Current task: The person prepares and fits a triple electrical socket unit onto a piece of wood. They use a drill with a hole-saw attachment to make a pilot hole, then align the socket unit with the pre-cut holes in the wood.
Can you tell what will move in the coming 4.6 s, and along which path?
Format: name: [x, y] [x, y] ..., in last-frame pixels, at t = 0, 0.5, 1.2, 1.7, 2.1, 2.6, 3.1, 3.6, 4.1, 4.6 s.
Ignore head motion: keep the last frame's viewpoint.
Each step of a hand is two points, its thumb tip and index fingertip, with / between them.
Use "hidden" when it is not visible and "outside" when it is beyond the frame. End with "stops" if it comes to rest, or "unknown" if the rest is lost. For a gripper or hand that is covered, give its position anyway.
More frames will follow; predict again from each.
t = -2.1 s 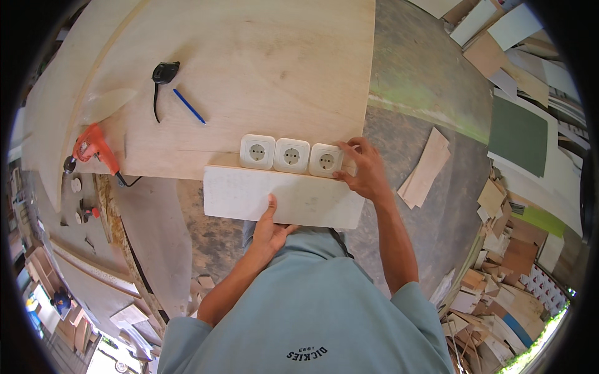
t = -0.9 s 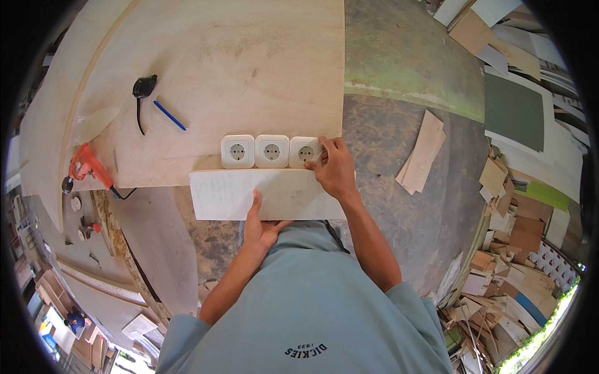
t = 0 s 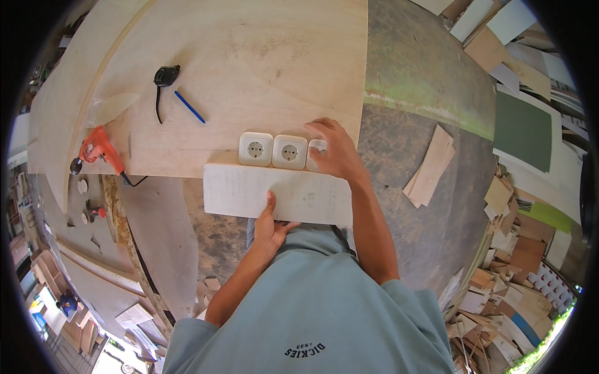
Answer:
right hand: [314, 149]/[308, 126] [338, 159]/[340, 140] [326, 151]/[324, 136] [290, 166]/[288, 139] [290, 166]/[286, 139] [297, 159]/[290, 128] [262, 164]/[253, 134] stops

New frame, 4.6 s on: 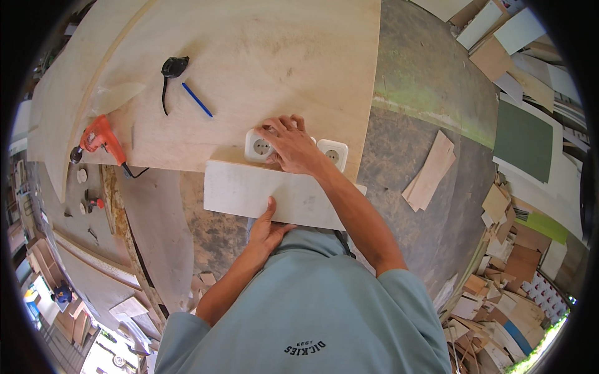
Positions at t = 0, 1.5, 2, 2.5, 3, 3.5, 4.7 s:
right hand: [270, 160]/[258, 132] [278, 161]/[268, 132] [280, 159]/[263, 134] [280, 158]/[265, 134] [278, 160]/[266, 134] [303, 168]/[301, 137] [331, 174]/[336, 145]

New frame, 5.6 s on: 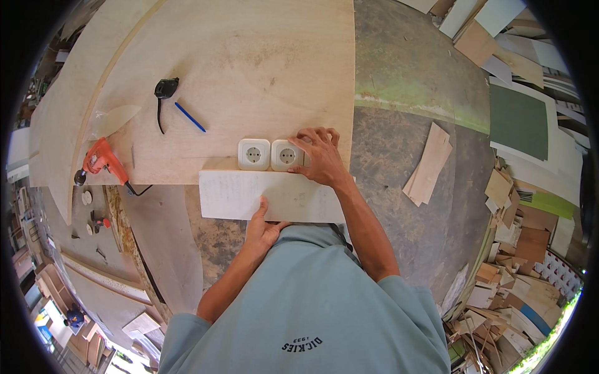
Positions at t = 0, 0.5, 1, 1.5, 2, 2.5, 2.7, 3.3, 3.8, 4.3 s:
white rectangular board: [277, 196] [276, 197] [277, 197] [277, 199] [275, 199] [309, 106] [298, 111] [296, 114] stops
left hand: [261, 196]/[273, 195] [260, 195]/[273, 196] [260, 195]/[274, 195] [261, 193]/[271, 195] [244, 208]/[249, 203] [240, 108]/[225, 85] [252, 109]/[242, 83] [249, 119]/[242, 89] [278, 129]/[282, 83] [296, 136]/[294, 89]
right hand: [292, 172]/[292, 142] [289, 172]/[291, 142] [322, 169]/[335, 145] [341, 203]/[344, 200] [355, 197]/[346, 200] [386, 112]/[375, 127] [368, 111]/[363, 125] [366, 117]/[362, 128] [366, 122]/[365, 128] [338, 155]/[365, 146]

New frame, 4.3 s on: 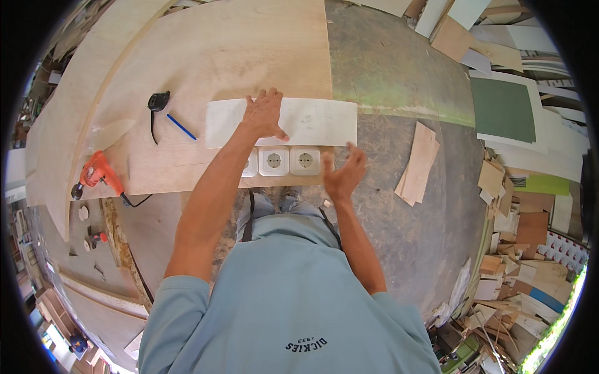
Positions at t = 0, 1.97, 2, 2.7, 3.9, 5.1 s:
right hand: [324, 154]/[349, 144] [259, 178]/[271, 157] [256, 179]/[264, 159] [245, 176]/[259, 157] [288, 182]/[302, 159] [296, 171]/[323, 156]

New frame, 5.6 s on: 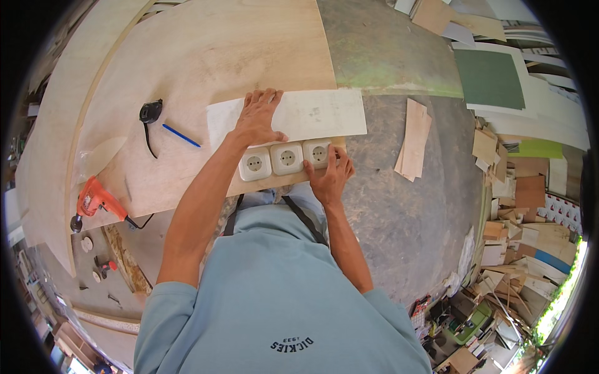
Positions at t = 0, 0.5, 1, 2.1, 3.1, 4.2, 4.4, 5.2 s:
right hand: [305, 163]/[330, 145] [291, 178]/[306, 152] [287, 164]/[326, 143] [263, 179]/[269, 155] [296, 161]/[306, 147] [290, 179]/[287, 162] stops

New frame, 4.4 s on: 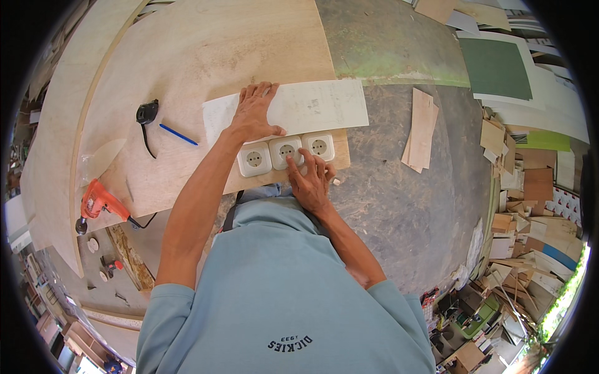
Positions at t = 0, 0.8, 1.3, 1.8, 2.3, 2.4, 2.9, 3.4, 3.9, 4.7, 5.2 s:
right hand: [292, 175]/[288, 157] [293, 173]/[288, 157] [292, 171]/[290, 157] [292, 170]/[313, 145] [288, 170]/[305, 147] [288, 171]/[304, 147] [270, 162]/[322, 132] [261, 161]/[320, 136] [261, 160]/[323, 138] [283, 172]/[338, 147] [271, 177]/[329, 150]

